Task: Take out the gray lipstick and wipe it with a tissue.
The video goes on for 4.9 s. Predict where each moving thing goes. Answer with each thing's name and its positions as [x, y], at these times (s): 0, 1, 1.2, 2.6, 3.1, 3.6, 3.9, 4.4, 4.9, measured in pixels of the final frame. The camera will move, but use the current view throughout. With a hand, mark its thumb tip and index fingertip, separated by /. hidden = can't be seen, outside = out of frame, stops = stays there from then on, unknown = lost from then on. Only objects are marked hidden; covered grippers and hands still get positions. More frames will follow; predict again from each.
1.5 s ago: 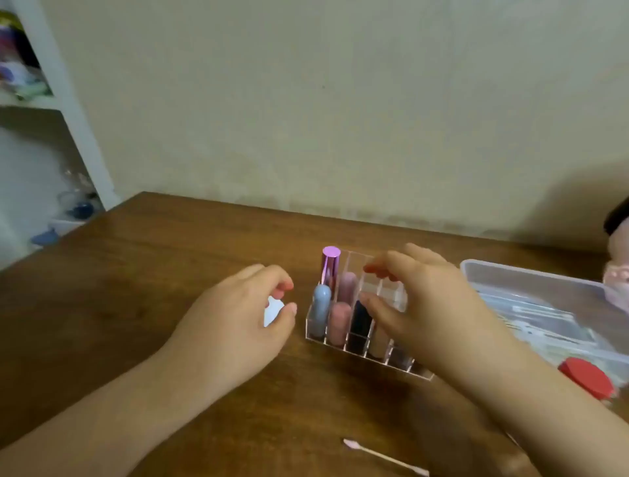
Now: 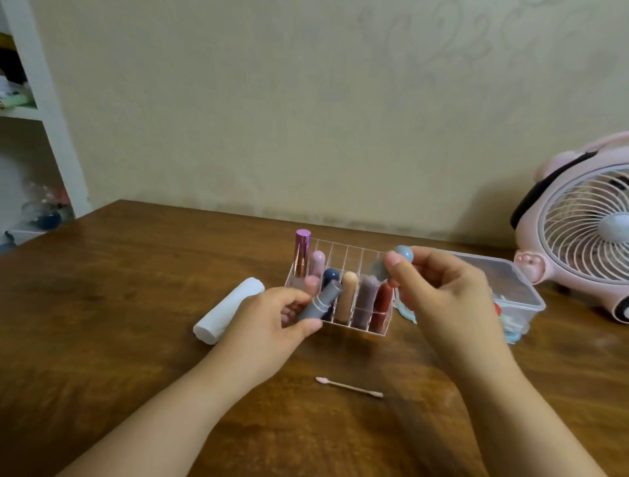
gray lipstick tube with red tip: [319, 303] [321, 287] [326, 286] [336, 307] [344, 303] [341, 295] [340, 295] [347, 293] [350, 287]
gray lipstick cap: [395, 261] [345, 345] stops
left hand: [324, 313]/[324, 290] [316, 294]/[337, 282] [321, 295]/[347, 282] [341, 318]/[357, 324] [345, 310]/[358, 332] [354, 316]/[364, 315] [359, 314]/[358, 314] [343, 292]/[360, 323] [354, 303]/[358, 304]
right hand: [386, 257]/[383, 258] [352, 286]/[351, 279] [353, 284]/[340, 272] [344, 284]/[323, 291] [353, 284]/[330, 285] [345, 277]/[323, 281] [346, 278]/[322, 279] [355, 275]/[328, 282] [352, 269]/[329, 270]

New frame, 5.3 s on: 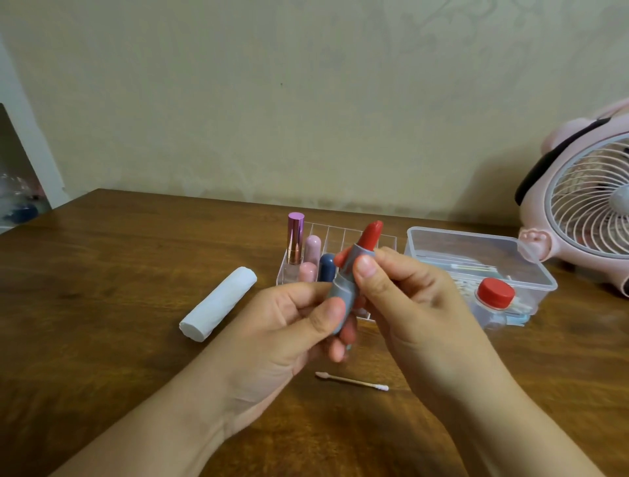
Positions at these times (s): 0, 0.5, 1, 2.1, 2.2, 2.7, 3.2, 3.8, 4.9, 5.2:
gray lipstick tube with red tip: [349, 280] [343, 285] [307, 299] [311, 303] [311, 303] hidden hidden hidden [314, 301] [312, 297]
white tissue roll: [218, 303] [218, 303] [218, 303] [219, 299] [216, 282] [289, 324] [235, 360] [239, 388] [225, 324] [225, 324]
white tissue sheet: hidden hidden hidden hidden hidden hidden [313, 314] [335, 315] [383, 303] [381, 292]
left hand: [360, 303]/[375, 304] [362, 313]/[368, 285] [316, 316]/[308, 291] [221, 298]/[209, 285] [216, 280]/[208, 267] [282, 314]/[291, 292] [286, 311]/[274, 292] [259, 329]/[263, 311] [330, 318]/[313, 281] [324, 310]/[311, 286]
right hand: [348, 255]/[323, 268] [344, 281]/[320, 263] [345, 293]/[344, 270] [340, 292]/[335, 271] [339, 291]/[334, 271] [306, 289]/[301, 275] [346, 266]/[348, 300] [372, 261]/[369, 284] [413, 256]/[409, 269] [407, 261]/[413, 266]

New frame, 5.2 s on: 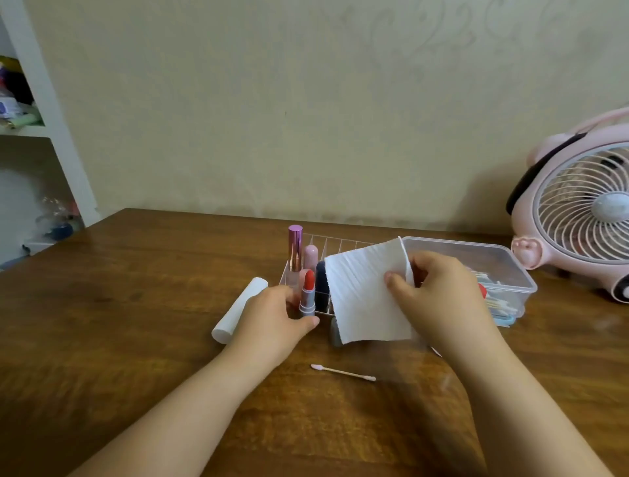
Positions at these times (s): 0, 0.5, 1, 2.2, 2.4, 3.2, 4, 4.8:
gray lipstick tube with red tip: [308, 298] [307, 257] [316, 261] [345, 244] stops
white tissue sheet: [367, 293] [333, 279] [327, 291] [329, 296] [327, 296] [328, 297] [323, 292] [331, 295]
left hand: [319, 310]/[309, 290] [334, 280]/[323, 266] [332, 295]/[339, 269] [332, 292]/[349, 279] [331, 289]/[353, 279] [342, 286]/[343, 270] [324, 287]/[340, 269] [318, 275]/[347, 272]
right hand: [389, 265]/[394, 270] [335, 277]/[322, 267] [343, 264]/[315, 262] [340, 255]/[313, 259] [343, 260]/[312, 263] [345, 256]/[314, 260] stops

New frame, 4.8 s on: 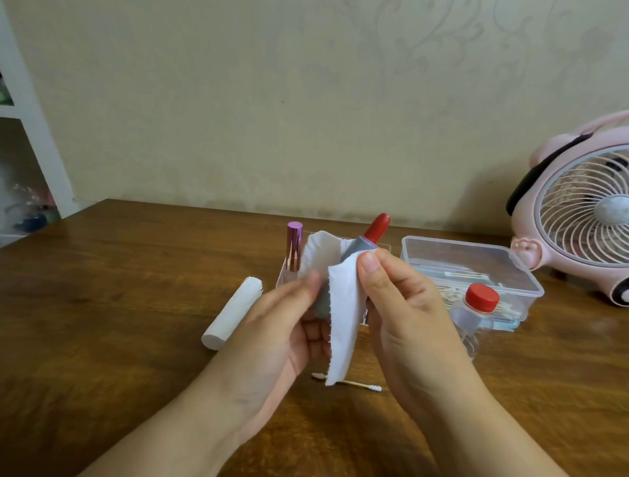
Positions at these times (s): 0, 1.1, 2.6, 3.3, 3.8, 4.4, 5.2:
gray lipstick tube with red tip: [359, 248] [349, 255] [304, 299] stops
gray lipstick cap: [344, 340] [344, 340] [344, 340] [348, 340] [331, 281] [331, 285] [302, 270]
white tissue sheet: [344, 303] [343, 304] [392, 341] [397, 351] [388, 312] [369, 324] [369, 315]
left hand: [328, 280]/[360, 276] [340, 290]/[356, 276] [313, 311]/[304, 295] [354, 335]/[363, 285] [333, 288]/[327, 273] [331, 291]/[343, 269] [307, 278]/[307, 248]
right hand: [359, 257]/[326, 264] [345, 255]/[321, 272] [373, 300]/[374, 302] [372, 304]/[370, 307] [385, 262]/[391, 265] [361, 285]/[341, 278] [369, 280]/[355, 273]

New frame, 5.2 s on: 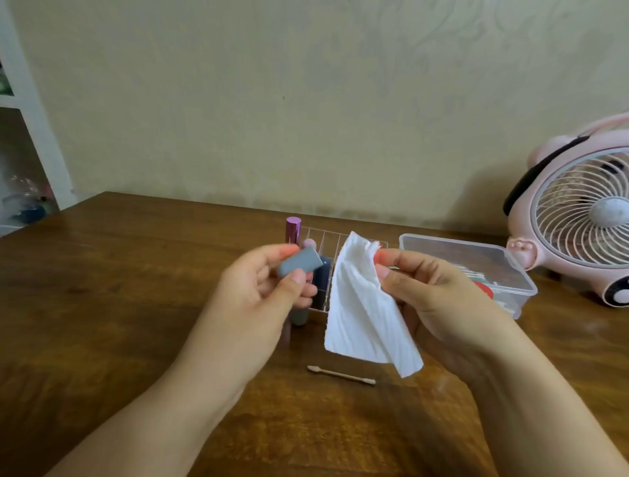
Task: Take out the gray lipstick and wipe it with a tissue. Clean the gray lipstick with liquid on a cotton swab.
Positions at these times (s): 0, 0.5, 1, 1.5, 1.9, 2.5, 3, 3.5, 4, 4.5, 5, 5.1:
gray lipstick tube with red tip: [299, 314] [299, 314] [299, 314] [299, 314] [299, 314] [299, 314] [299, 314] [299, 314] [299, 314] [299, 314] [299, 314] [299, 296]
gray lipstick cap: [300, 263] [329, 285] [318, 332] [295, 331] [290, 325] [266, 310] [273, 310] [274, 315] [278, 307] stops
white tissue sheet: [365, 309] [359, 328] [363, 348] [362, 358] [356, 364] stops
cotton swab: [341, 375] [341, 375] [341, 375] [341, 375] [341, 375] [341, 375] [341, 375] [324, 367] [307, 359] [301, 304] [347, 274] [347, 276]
left hand: [305, 271]/[305, 242] [323, 289]/[337, 279] [320, 320]/[323, 328] [300, 326]/[302, 312] [295, 330]/[294, 311] [268, 311]/[268, 301] [282, 314]/[285, 294] [265, 301]/[266, 293] [273, 310]/[279, 307] [315, 306]/[322, 307] [315, 298]/[288, 274] [317, 303]/[291, 283]
right hand: [365, 275]/[352, 268] [341, 305]/[347, 306] [386, 321]/[384, 315] [356, 308]/[376, 298] [328, 321]/[329, 307] [326, 323]/[327, 311] [326, 328]/[326, 314] [294, 368]/[293, 356] [298, 321]/[298, 331] [313, 286]/[305, 294] [347, 275]/[335, 267] [348, 279]/[334, 273]

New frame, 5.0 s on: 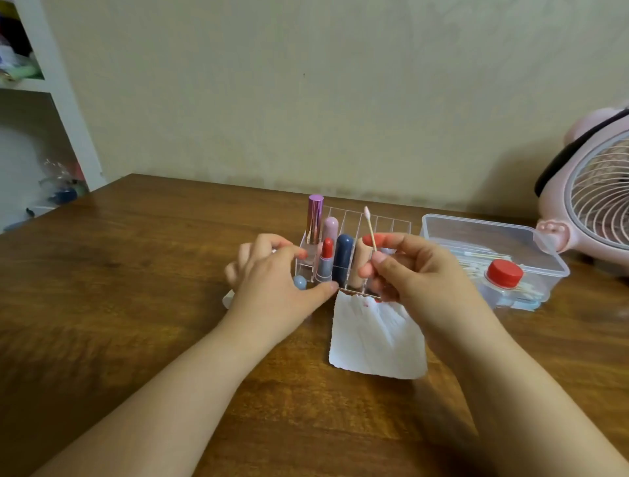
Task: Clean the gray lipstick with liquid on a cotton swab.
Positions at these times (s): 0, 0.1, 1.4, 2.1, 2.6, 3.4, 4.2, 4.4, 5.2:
gray lipstick tube with red tip: [324, 268] [325, 268] [339, 189] [354, 188] [368, 185] [377, 177] [374, 188] [380, 184] [393, 170]
cotton swab: [374, 246] [372, 248] [399, 215] [395, 215] [407, 216] [409, 215] [411, 215] [415, 215] [410, 216]
left hand: [337, 274]/[310, 251] [340, 280]/[313, 261] [346, 230]/[358, 239] [354, 243]/[360, 240] [354, 246]/[367, 244] [359, 250]/[373, 249] [363, 252]/[367, 238] [362, 251]/[369, 236] [361, 237]/[384, 242]
right hand: [372, 251]/[359, 243] [372, 256]/[358, 249] [405, 216]/[386, 218] [402, 215]/[381, 211] [406, 218]/[397, 225] [410, 218]/[400, 223] [412, 216]/[401, 224] [412, 214]/[406, 222] [406, 217]/[401, 227]

